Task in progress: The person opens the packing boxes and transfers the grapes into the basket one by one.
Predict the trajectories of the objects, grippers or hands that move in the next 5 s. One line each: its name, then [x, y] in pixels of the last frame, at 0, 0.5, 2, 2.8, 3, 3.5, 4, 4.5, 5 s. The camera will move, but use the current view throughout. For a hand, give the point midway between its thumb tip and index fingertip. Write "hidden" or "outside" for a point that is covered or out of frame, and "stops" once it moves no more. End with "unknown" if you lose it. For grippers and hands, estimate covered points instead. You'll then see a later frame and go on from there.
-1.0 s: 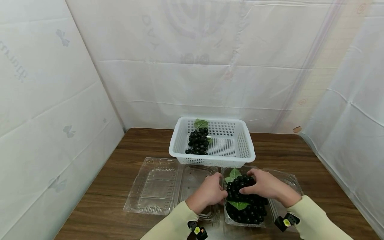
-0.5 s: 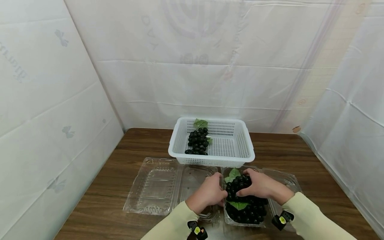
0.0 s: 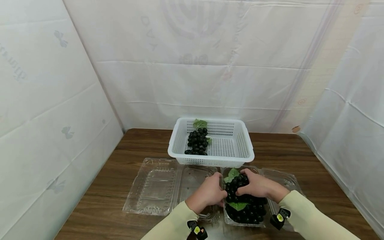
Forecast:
large bunch of black grapes with green leaves: [245, 198] [245, 198] [247, 196] [253, 188] [254, 183] [254, 173] [254, 164] [253, 156] [249, 147]
right hand: [234, 182] [233, 183] [234, 177] [239, 166] [239, 163] [241, 152] [241, 143] [241, 137] [240, 129]

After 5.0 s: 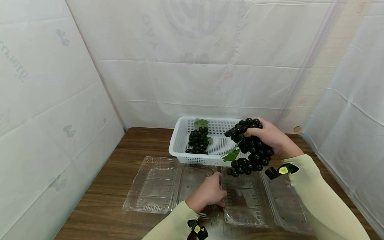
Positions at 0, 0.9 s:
large bunch of black grapes with green leaves: [250, 146] [243, 131]
right hand: [241, 128] [238, 118]

